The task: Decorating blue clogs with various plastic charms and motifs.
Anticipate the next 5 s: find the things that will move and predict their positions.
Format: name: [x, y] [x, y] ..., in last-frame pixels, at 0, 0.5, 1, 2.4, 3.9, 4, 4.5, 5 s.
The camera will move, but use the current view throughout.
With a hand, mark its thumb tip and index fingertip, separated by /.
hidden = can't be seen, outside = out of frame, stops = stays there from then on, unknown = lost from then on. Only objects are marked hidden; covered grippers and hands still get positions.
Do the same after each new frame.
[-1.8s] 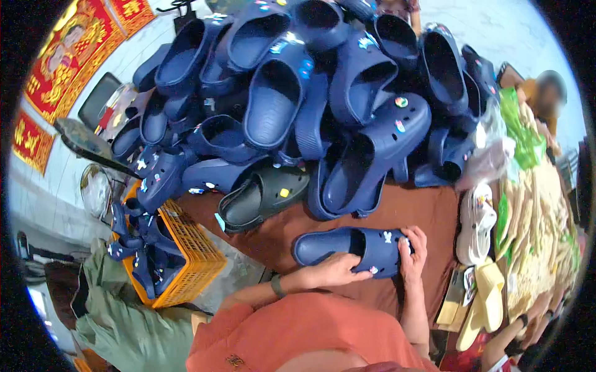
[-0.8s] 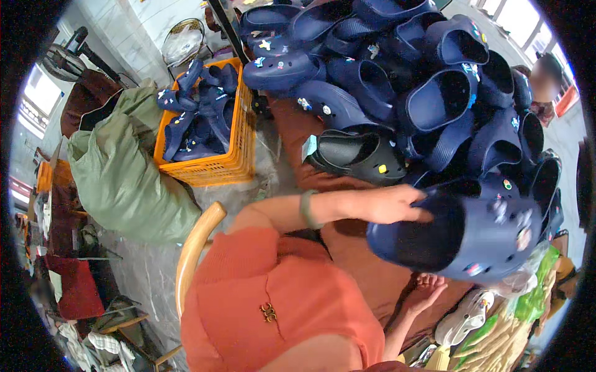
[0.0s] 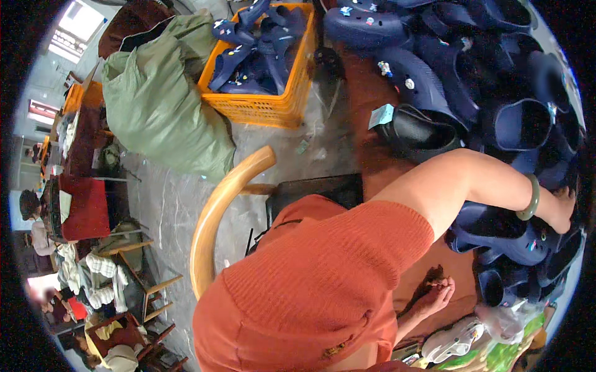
navy clog with Alice decorations: [226, 68] [226, 68] [240, 57] [505, 234] [426, 262] [427, 262] [434, 266] [437, 267]
white and blue rabbit charm: hidden hidden hidden [529, 251] [435, 297] [435, 295] [445, 293] [446, 308]
blue Alice banner charm: hidden hidden hidden [523, 185] [448, 272] stops
small white mouse charm: hidden hidden hidden [486, 233] [420, 288] stops
round yellow charm: hidden hidden hidden [473, 202] [415, 277] stops
left hand: [561, 233]/[565, 203] [484, 242]/[471, 219] [242, 68]/[240, 64] [374, 157]/[394, 134] [429, 273]/[432, 277] [433, 275]/[436, 278] stops
right hand: [445, 289]/[447, 283] [444, 286]/[442, 285] [437, 282]/[435, 283] [454, 303]/[454, 278] [421, 298]/[445, 285] [422, 296]/[443, 284] [452, 295]/[448, 287] [457, 313]/[454, 305]

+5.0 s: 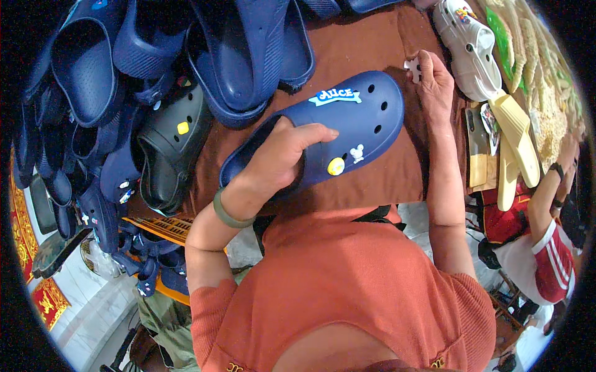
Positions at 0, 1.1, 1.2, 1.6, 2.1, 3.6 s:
navy clog with Alice decorations: [319, 133] [319, 159] [321, 161] [320, 148] [314, 136] [315, 135]
white and blue rabbit charm: [412, 68] hidden hidden hidden hidden [401, 94]
blue Alice banner charm: [335, 96] [343, 101] [343, 89] [395, 50] hidden hidden
small white mouse charm: [357, 153] [365, 177] [367, 178] [365, 169] [359, 147] [358, 135]
round yellow charm: [336, 166] [343, 184] [345, 186] [342, 177] [338, 159] [339, 156]
left hand: [335, 131]/[345, 115] [351, 156]/[360, 144] [355, 159]/[362, 146] [346, 139]/[359, 136] [315, 137]/[335, 122] [324, 111]/[340, 112]
right hand: [420, 52]/[407, 54] [353, 108]/[360, 105] [348, 101]/[358, 102] [394, 57]/[397, 68] [401, 80]/[406, 67] [349, 138]/[345, 105]

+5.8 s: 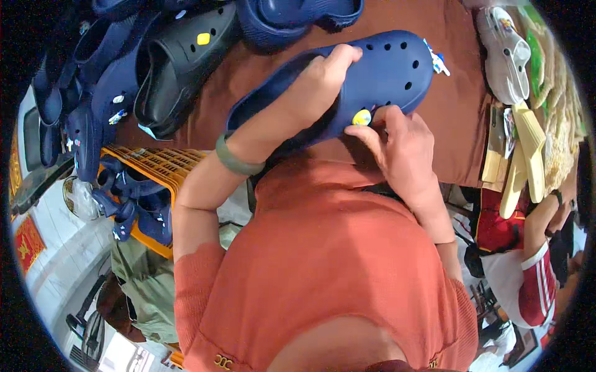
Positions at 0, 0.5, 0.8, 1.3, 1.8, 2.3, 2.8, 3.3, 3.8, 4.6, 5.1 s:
navy clog with Alice decorations: [340, 93] [337, 93] [332, 93] [342, 84] [346, 82] [345, 82] [338, 82] [335, 86] [337, 84] [344, 91] [344, 92]
white and blue rabbit charm: [440, 64] [440, 64] [440, 64] [440, 64] [434, 63] [455, 62] [420, 63] [415, 65] [417, 61] [425, 73] [421, 77]
round yellow charm: [362, 118] [373, 128] [381, 131] [447, 87] stops
left hand: [357, 75]/[366, 73] [369, 115]/[365, 105] [357, 93]/[353, 95] [362, 106]/[366, 84] [363, 72]/[374, 73] [355, 81]/[365, 81] [360, 85]/[375, 79] [364, 86]/[378, 80] [361, 88]/[377, 79] [364, 100]/[379, 92] [366, 107]/[376, 109]
right hand: [345, 138]/[378, 129] [364, 130]/[380, 133] [379, 131]/[390, 137] [444, 107]/[444, 93] [425, 65]/[432, 55] [455, 67]/[453, 58] [426, 79]/[427, 65] [424, 79]/[423, 66] [428, 74]/[422, 62] [420, 85]/[410, 54] [417, 82]/[412, 45]

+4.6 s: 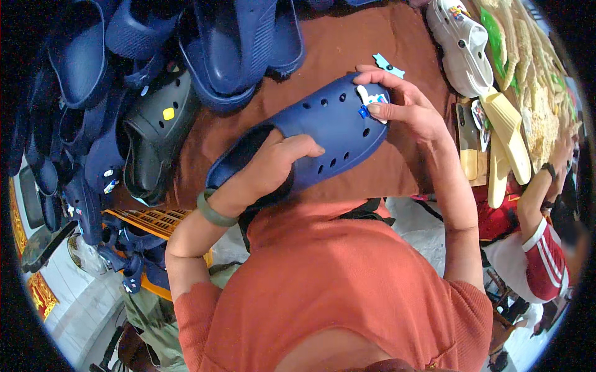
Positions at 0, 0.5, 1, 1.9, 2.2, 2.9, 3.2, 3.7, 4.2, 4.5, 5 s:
navy clog with Alice decorations: [300, 139] [301, 139] [301, 142] [298, 139] [298, 140] [303, 139] [303, 137] [298, 136] [291, 136] [288, 142] [279, 151]
white and blue rabbit charm: [372, 102] [371, 106] [371, 111] [387, 101] [378, 106] [369, 110] [374, 107] [363, 106] [361, 102] [360, 106] hidden
blue Alice banner charm: [388, 66] [388, 66] [388, 66] [388, 66] [388, 66] [388, 66] [388, 66] [388, 66] [391, 63] [374, 72] [295, 103]
left hand: [318, 146]/[333, 131] [321, 152]/[332, 150] [323, 161]/[340, 143] [318, 137]/[334, 135] [325, 154]/[331, 153] [328, 153]/[342, 135] [319, 138]/[328, 143] [300, 138]/[311, 141] [308, 142]/[309, 121] [314, 147]/[320, 125] [317, 143]/[323, 123]
right hand: [373, 114]/[359, 82] [370, 110]/[361, 70] [368, 115]/[366, 70] [395, 103]/[397, 95] [382, 111]/[385, 89] [369, 114]/[361, 74] [375, 106]/[369, 72] [406, 53]/[405, 53] [389, 70]/[393, 60] [387, 78]/[381, 66] [328, 97]/[319, 87]

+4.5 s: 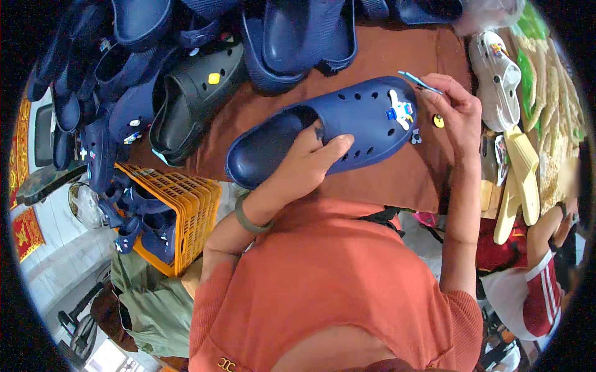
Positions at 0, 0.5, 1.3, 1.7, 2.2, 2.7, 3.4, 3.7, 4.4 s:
navy clog with Alice decorations: [326, 130] [316, 137] [314, 135] [313, 135] [334, 128] [331, 121] [327, 124] [326, 123] [319, 126]
white and blue rabbit charm: [400, 110] hidden hidden hidden [399, 108] [395, 98] [396, 98] [390, 97] [391, 98]
blue Alice banner charm: [419, 82] [351, 92] [346, 93] [347, 95] [356, 94] [352, 85] [350, 86] [346, 86] [344, 87]
small white mouse charm: [416, 137] [416, 137] [416, 137] [416, 137] [416, 137] [414, 133] [395, 132] [365, 150] [372, 137]
left hand: [351, 139]/[358, 122] [354, 136]/[362, 120] [354, 137]/[364, 120] [352, 141]/[359, 126] [341, 144]/[348, 124] [344, 122]/[352, 111] [343, 119]/[352, 116] [337, 118]/[348, 120] [345, 117]/[355, 115]
right hand: [425, 93]/[422, 82] [370, 99]/[364, 87] [385, 103]/[363, 93] [392, 103]/[362, 94] [448, 95]/[448, 80] [415, 139]/[419, 133] [397, 138]/[399, 123] [367, 160]/[372, 151] [377, 147]/[379, 140]

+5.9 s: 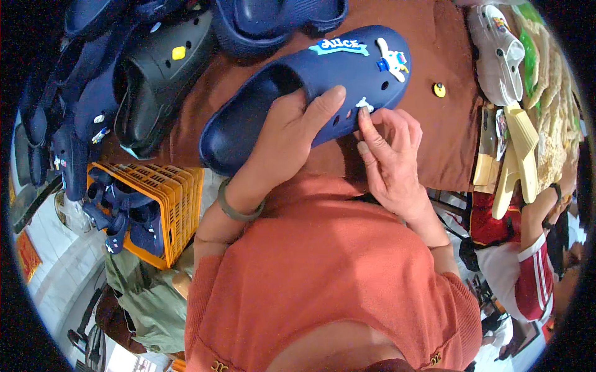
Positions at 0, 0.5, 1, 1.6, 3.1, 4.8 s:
left hand: [344, 95]/[347, 92] [336, 91]/[340, 91] [326, 83]/[334, 85] [337, 88]/[347, 81] [337, 91]/[348, 90] [332, 85]/[341, 85]
right hand: [362, 150]/[360, 113] [347, 149]/[355, 111] [348, 144]/[354, 109] [363, 112]/[370, 99] [364, 115]/[374, 112] [433, 94]/[440, 84]

